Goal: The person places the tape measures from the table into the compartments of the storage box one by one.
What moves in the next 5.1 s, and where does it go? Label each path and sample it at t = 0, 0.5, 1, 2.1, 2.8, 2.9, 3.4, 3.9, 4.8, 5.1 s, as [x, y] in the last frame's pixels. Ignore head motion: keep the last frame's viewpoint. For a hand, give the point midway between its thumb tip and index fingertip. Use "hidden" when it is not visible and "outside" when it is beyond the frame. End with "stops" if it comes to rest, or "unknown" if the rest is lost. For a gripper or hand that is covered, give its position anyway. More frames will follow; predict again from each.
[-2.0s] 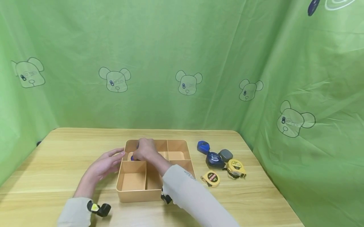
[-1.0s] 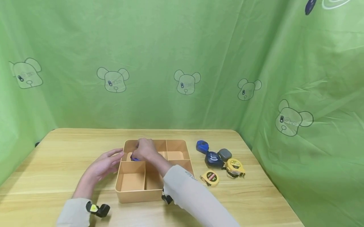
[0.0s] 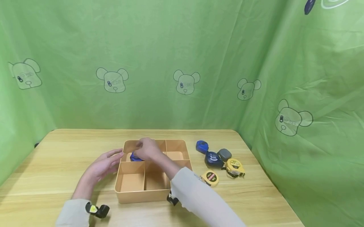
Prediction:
right hand: [145, 149] [148, 148] [155, 145] [171, 139] [186, 137] [188, 137] [197, 139] [207, 142] [218, 148] [219, 150]

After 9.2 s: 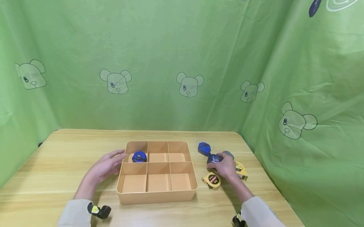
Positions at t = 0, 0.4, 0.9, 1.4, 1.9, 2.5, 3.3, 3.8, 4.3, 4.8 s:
dark navy 5m tape measure: [215, 161] [215, 161] [215, 160] [214, 158] [213, 156] [212, 154] [211, 150] [208, 150] [204, 149] [198, 149]
right hand: [221, 159] [221, 159] [221, 158] [220, 156] [219, 154] [218, 152] [216, 149] [213, 147] [209, 147] [204, 147]

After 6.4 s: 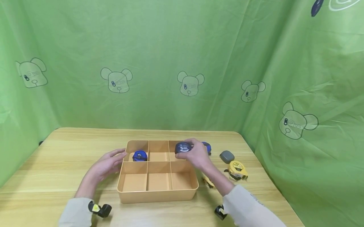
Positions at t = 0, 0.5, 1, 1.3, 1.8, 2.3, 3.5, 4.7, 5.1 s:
dark navy 5m tape measure: [183, 149] [178, 150] [172, 151] [167, 151] [159, 153] [153, 154] [138, 163] [131, 170] [130, 171]
right hand: [188, 147] [183, 149] [177, 150] [172, 152] [165, 154] [158, 155] [143, 164] [136, 172] [136, 174]

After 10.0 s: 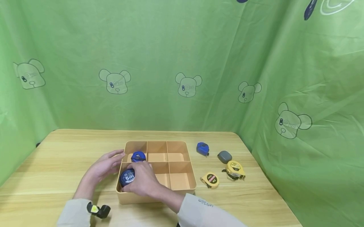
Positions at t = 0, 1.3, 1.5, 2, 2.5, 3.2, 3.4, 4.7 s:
right hand: [133, 180] [135, 179] [135, 179] [135, 179] [135, 177] [139, 169] [139, 169] [148, 164]

